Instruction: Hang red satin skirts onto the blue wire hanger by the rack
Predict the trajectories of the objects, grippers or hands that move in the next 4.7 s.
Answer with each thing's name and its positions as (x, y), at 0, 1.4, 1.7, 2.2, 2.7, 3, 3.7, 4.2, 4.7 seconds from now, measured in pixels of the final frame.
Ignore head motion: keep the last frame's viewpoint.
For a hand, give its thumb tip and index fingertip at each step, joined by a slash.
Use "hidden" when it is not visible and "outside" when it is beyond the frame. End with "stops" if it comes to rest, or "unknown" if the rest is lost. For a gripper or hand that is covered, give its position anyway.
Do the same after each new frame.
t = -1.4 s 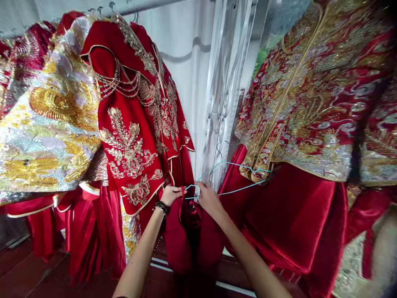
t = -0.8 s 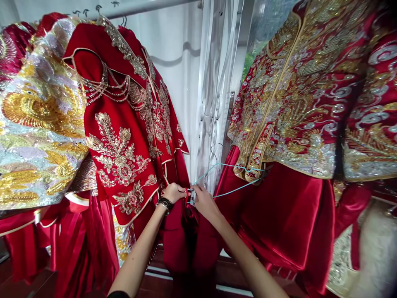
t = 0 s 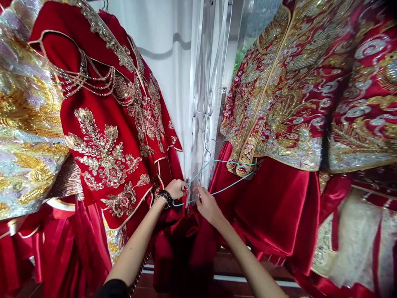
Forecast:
dark red satin garment with straps: (185, 252) (205, 264) (208, 263) (211, 261) (210, 263) (211, 263) (215, 258) (218, 257) (217, 254)
left hand: (185, 194)/(189, 194) (188, 188)/(185, 196) (191, 191)/(187, 195) (213, 224)/(207, 230) (210, 220)/(212, 223) (215, 211)/(214, 216) (221, 195)/(221, 197) (227, 189)/(228, 191) (213, 184)/(211, 183)
right hand: (200, 199)/(191, 190) (225, 209)/(219, 206) (227, 211)/(219, 207) (231, 199)/(224, 192) (232, 198)/(225, 194) (232, 198)/(225, 196) (233, 208)/(228, 203) (225, 200)/(218, 195) (223, 196)/(222, 189)

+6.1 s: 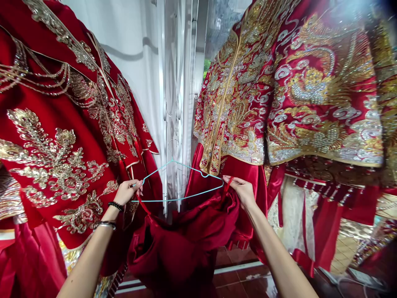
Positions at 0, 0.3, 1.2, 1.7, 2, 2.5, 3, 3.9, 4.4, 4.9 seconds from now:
dark red satin garment with straps: (181, 252) (181, 249) (182, 249) (181, 248) (180, 243) (179, 246) (171, 253) (173, 260) (169, 256) (170, 258)
left hand: (145, 183)/(142, 190) (145, 182)/(142, 190) (146, 182)/(144, 190) (147, 182)/(145, 191) (148, 181)/(145, 190) (148, 182)/(148, 190) (139, 210)/(140, 206) (135, 208)/(135, 215) (115, 218)/(115, 211) (133, 200)/(131, 182)
right hand: (225, 179)/(225, 176) (224, 176)/(225, 173) (218, 176)/(217, 174) (210, 178)/(221, 186) (206, 179)/(212, 184) (205, 183)/(205, 182) (205, 180)/(203, 175) (141, 190)/(138, 187) (143, 189)/(144, 195) (145, 191)/(144, 193)

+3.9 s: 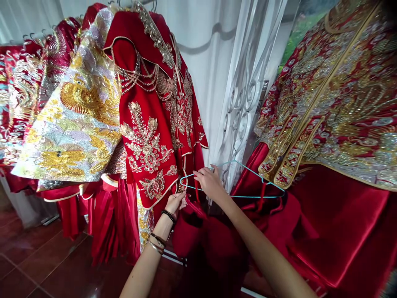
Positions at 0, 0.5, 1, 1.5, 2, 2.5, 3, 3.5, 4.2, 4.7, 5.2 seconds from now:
light blue wire hanger: (233, 182) (234, 180) (235, 180) (236, 179) (235, 180) (235, 177) (228, 175) (230, 176) (231, 177) stops
dark red satin garment with straps: (222, 252) (220, 247) (222, 249) (225, 245) (226, 246) (226, 246) (225, 239) (222, 242) (224, 244) (229, 244) (232, 242)
left hand: (188, 191)/(187, 197) (174, 194)/(174, 188) (191, 183)/(189, 167) (198, 180)/(198, 164) (199, 181)/(203, 172) (204, 178)/(202, 180) (199, 172)/(199, 173) (201, 171)/(202, 176) stops
right hand: (196, 176)/(192, 173) (198, 176)/(197, 182) (201, 178)/(198, 180) (206, 178)/(200, 173) (207, 179)/(203, 176) (215, 180)/(206, 174) (274, 190)/(273, 184) (270, 216)/(272, 216) (285, 217)/(282, 218) (317, 204)/(317, 199) (293, 189)/(293, 185)

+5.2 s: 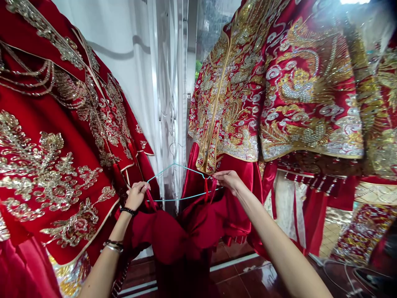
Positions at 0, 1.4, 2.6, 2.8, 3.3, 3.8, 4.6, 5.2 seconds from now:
dark red satin garment with straps: (182, 247) (174, 251) (173, 249) (176, 247) (178, 244) (177, 242) (173, 239) (174, 240)
left hand: (148, 185)/(149, 190) (133, 213)/(127, 200) (138, 197)/(138, 198) (148, 192)/(148, 192) (157, 194)/(158, 193) (151, 197)/(148, 185) (142, 190)/(141, 190) (150, 182)/(148, 183)
right hand: (215, 178)/(215, 175) (162, 176)/(160, 174) (150, 188)/(149, 193) (151, 187)/(149, 190) (155, 182)/(152, 184) (163, 184)/(158, 183) (160, 172)/(161, 177) (162, 173)/(163, 179)

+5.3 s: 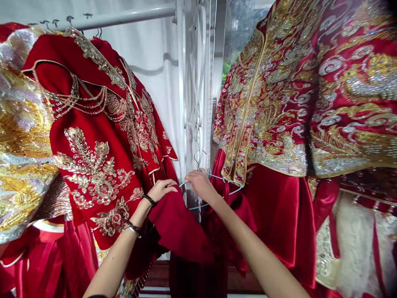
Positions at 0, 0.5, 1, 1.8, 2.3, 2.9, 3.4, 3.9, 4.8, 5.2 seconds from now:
dark red satin garment with straps: (197, 252) (199, 251) (202, 252) (204, 250) (205, 252) (205, 254) (204, 253) (200, 258) (206, 250) (196, 254)
left hand: (177, 188)/(178, 186) (184, 188)/(182, 182) (188, 185)/(179, 188) (180, 182)/(184, 178) (189, 180)/(190, 171) (231, 186)/(232, 186) (217, 186)/(227, 178) (219, 199)/(218, 195) (214, 192)/(215, 199) (175, 179)/(174, 173)
right hand: (187, 180)/(187, 185) (189, 179)/(186, 182) (187, 181)/(186, 181) (216, 184)/(210, 179) (244, 198)/(246, 198) (248, 185)/(249, 186) (226, 176)/(226, 179) (226, 184)/(221, 178) (214, 185)/(215, 177) (214, 183)/(215, 178)

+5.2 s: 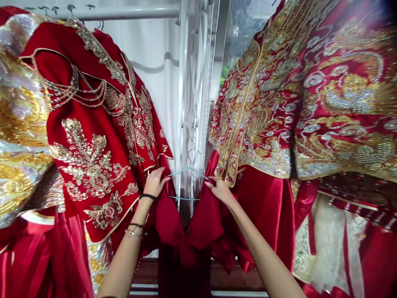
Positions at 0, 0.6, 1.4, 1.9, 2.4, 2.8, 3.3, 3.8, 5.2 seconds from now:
light blue wire hanger: (189, 185) (191, 187) (192, 187) (192, 188) (192, 188) (191, 188) (192, 187) (191, 189) (178, 187)
dark red satin garment with straps: (186, 248) (188, 257) (187, 261) (187, 258) (187, 253) (187, 252) (186, 256) (186, 259) (192, 269)
left hand: (170, 177)/(169, 171) (172, 183)/(167, 182) (165, 186)/(167, 177) (172, 187)/(167, 180) (161, 190)/(161, 184) (152, 190)/(157, 186) (161, 193)/(157, 186) (160, 194)/(155, 189) (165, 217)/(171, 200)
right hand: (207, 182)/(208, 178) (210, 182)/(211, 179) (214, 188)/(215, 177) (209, 188)/(215, 179) (217, 187)/(218, 179) (223, 189)/(223, 183) (220, 191)/(219, 181) (218, 190)/(221, 186) (208, 199)/(207, 197)

